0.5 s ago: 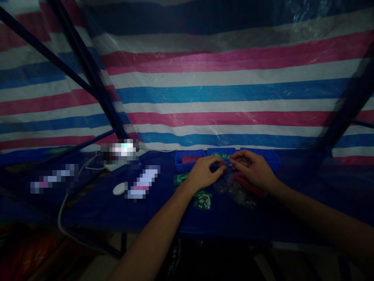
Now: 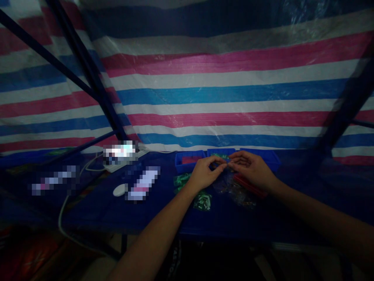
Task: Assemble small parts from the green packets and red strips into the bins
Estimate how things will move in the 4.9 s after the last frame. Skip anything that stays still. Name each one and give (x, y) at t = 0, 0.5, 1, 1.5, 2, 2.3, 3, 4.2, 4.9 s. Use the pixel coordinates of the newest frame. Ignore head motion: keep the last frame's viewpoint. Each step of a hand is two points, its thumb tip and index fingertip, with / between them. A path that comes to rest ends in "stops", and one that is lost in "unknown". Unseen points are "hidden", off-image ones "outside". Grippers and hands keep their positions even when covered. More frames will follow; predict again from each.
small clear plastic bag: (226, 170) (226, 164) (226, 162) (229, 172) (228, 171) (227, 170) (228, 169) (227, 162) (224, 164)
left hand: (226, 166)/(227, 164) (225, 164)/(222, 157) (227, 164)/(222, 157) (228, 171)/(228, 160) (230, 168)/(229, 167) (228, 166)/(227, 163) (229, 169)/(226, 164) (228, 167)/(225, 157) (224, 161)/(223, 160)
right hand: (230, 165)/(230, 159) (230, 165)/(229, 159) (230, 168)/(230, 159) (232, 175)/(227, 162) (229, 174)/(226, 161) (229, 169)/(229, 160) (230, 165)/(231, 162) (231, 164)/(232, 158) (229, 171)/(225, 163)

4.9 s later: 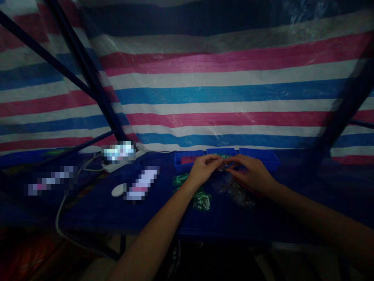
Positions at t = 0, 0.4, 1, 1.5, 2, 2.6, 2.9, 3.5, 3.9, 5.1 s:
small clear plastic bag: (224, 164) (226, 163) (227, 162) (236, 151) (248, 154) hidden hidden hidden hidden hidden
small clear plastic bag: hidden hidden hidden (223, 187) (223, 187) (222, 185) (222, 183) (220, 167) (226, 167) (227, 170)
left hand: (224, 161)/(223, 160) (229, 169)/(223, 159) (227, 164)/(221, 153) (221, 162)/(222, 162) (226, 177)/(227, 172) (223, 187)/(223, 178) (224, 189)/(224, 182) (220, 171)/(221, 170) (227, 167)/(227, 165) (226, 170)/(225, 171)
right hand: (229, 171)/(225, 163) (230, 166)/(227, 158) (230, 166)/(230, 158) (241, 153)/(245, 148) (250, 149)/(247, 148) (243, 157)/(244, 157) (241, 159)/(241, 158) (234, 162)/(232, 160) (231, 167)/(227, 165) (230, 169)/(231, 161)

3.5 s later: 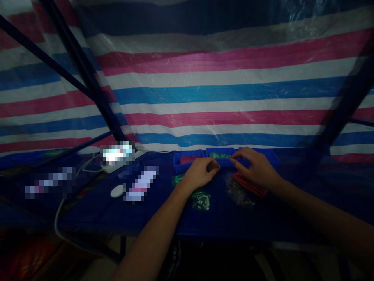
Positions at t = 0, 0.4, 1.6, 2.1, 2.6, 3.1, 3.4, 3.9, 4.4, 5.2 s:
small clear plastic bag: (219, 167) (225, 166) (227, 170) (227, 169) (225, 169) (221, 167) (224, 168) (224, 162) (228, 158) hidden
left hand: (219, 171)/(220, 170) (226, 167)/(226, 165) (225, 170)/(225, 171) (232, 168)/(232, 164) (226, 166)/(230, 167) (219, 161)/(228, 160) (224, 166)/(225, 163) (225, 166)/(221, 154) (220, 159)/(222, 154) (236, 209)/(235, 175)
right hand: (233, 161)/(231, 160) (230, 167)/(226, 164) (229, 168)/(230, 161) (232, 168)/(227, 162) (231, 163)/(230, 153) (230, 173)/(223, 173) (230, 166)/(226, 162) (229, 168)/(227, 161) (235, 162)/(233, 151) (244, 158)/(243, 155)

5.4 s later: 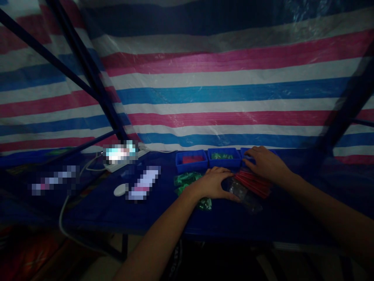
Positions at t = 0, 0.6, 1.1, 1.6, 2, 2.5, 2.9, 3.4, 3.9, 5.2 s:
small clear plastic bag: (231, 186) (226, 176) (227, 169) (229, 168) (229, 169) (229, 168) (229, 168) (229, 167) (229, 164) (229, 164)
left hand: (240, 205)/(238, 177) (221, 176)/(224, 176) (226, 171)/(226, 171) (228, 167)/(229, 168) (229, 168)/(229, 168) (228, 168)/(229, 167) (227, 168)/(228, 167) (228, 167)/(229, 165) (227, 164)/(227, 158) (227, 162)/(228, 159)
right hand: (245, 160)/(244, 156) (243, 157)/(242, 154) (231, 169)/(226, 168) (232, 168)/(230, 167) (234, 170)/(232, 168) (233, 168)/(233, 166) (232, 168)/(230, 166) (232, 166)/(231, 165) stops

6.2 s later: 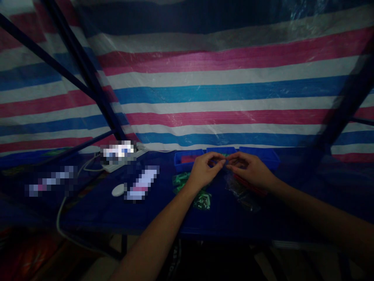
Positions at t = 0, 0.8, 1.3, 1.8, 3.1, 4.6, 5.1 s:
left hand: (226, 161)/(226, 159) (225, 164)/(226, 156) (225, 161)/(222, 154) (225, 162)/(221, 156) (223, 159)/(224, 160) (232, 181)/(234, 177) (228, 181)/(231, 181)
right hand: (229, 167)/(227, 161) (229, 165)/(228, 159) (231, 162)/(230, 157) (230, 165)/(229, 159) (232, 159)/(231, 158) (239, 157)/(241, 159) (238, 158)/(240, 160)

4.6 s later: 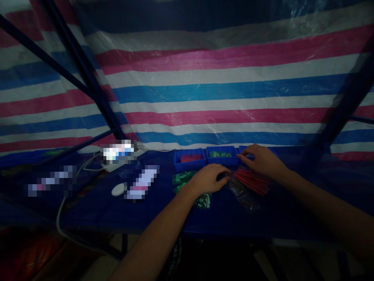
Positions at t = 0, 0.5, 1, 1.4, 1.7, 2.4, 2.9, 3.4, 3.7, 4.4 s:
small clear plastic bag: (235, 186) (235, 186) (235, 186) (235, 186) (233, 184) (224, 162) (226, 161) (227, 158) (229, 156) (226, 155)
left hand: (232, 180)/(234, 176) (228, 180)/(231, 180) (225, 180)/(229, 179) (229, 181)/(231, 177) (229, 180)/(231, 176) (220, 160)/(224, 158) (224, 159)/(225, 155) (224, 158)/(224, 153) (229, 162)/(228, 160) (232, 163)/(231, 157)
right hand: (239, 156)/(241, 158) (238, 157)/(240, 159) (237, 159)/(239, 160) (237, 159)/(238, 161) (236, 159)/(238, 161) (230, 167)/(227, 151) (230, 163)/(228, 159) (233, 157)/(233, 152) (234, 155)/(237, 151) (234, 162)/(227, 154)

